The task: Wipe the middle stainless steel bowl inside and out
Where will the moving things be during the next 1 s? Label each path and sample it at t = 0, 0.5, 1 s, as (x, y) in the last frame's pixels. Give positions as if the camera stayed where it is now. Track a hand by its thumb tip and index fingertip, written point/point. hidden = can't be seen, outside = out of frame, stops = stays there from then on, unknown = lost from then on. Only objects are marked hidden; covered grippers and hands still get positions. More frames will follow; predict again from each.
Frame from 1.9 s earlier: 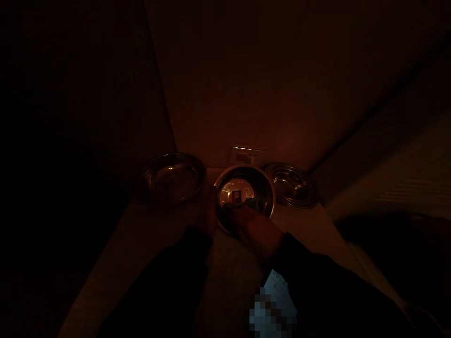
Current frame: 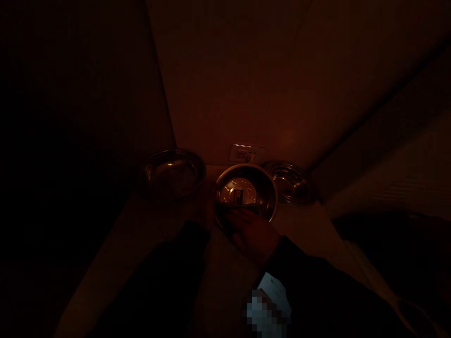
dark wiping cloth: (229, 217) (247, 204) (249, 210)
right hand: (235, 232)/(226, 216) (250, 217)/(243, 202) (251, 221)/(244, 210)

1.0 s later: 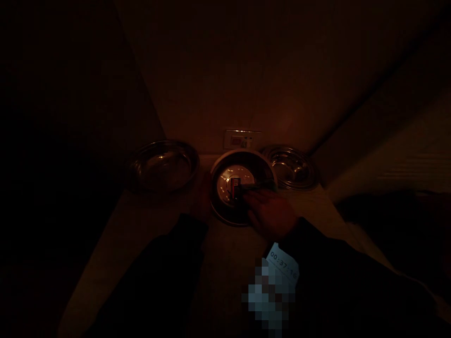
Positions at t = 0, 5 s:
dark wiping cloth: (247, 198) (252, 208)
right hand: (249, 209)/(242, 199) (242, 225)/(234, 223)

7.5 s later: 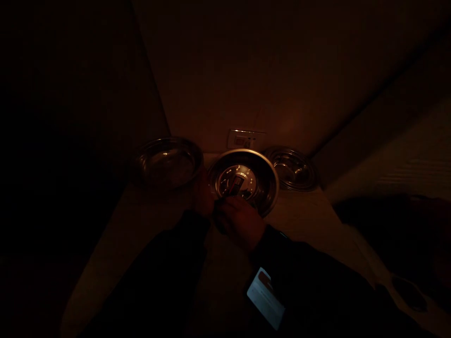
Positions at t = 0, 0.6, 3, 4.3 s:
dark wiping cloth: (223, 213) (226, 215) (251, 208) (245, 209)
right hand: (218, 215)/(214, 212) (223, 218)/(219, 215) (249, 226)/(238, 217) (245, 223)/(241, 222)

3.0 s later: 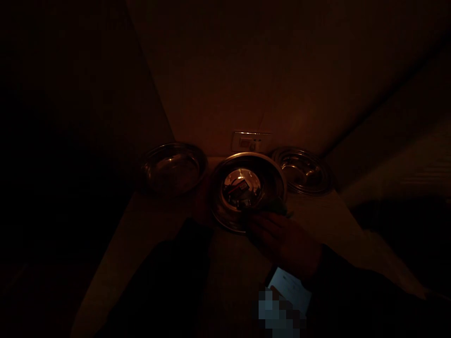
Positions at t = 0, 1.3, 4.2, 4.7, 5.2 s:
dark wiping cloth: (259, 215) (253, 216) (233, 223) (273, 209) (288, 203)
right hand: (257, 235)/(245, 224) (253, 232)/(249, 230) (230, 224)/(221, 224) (265, 230)/(256, 224) (280, 229)/(268, 222)

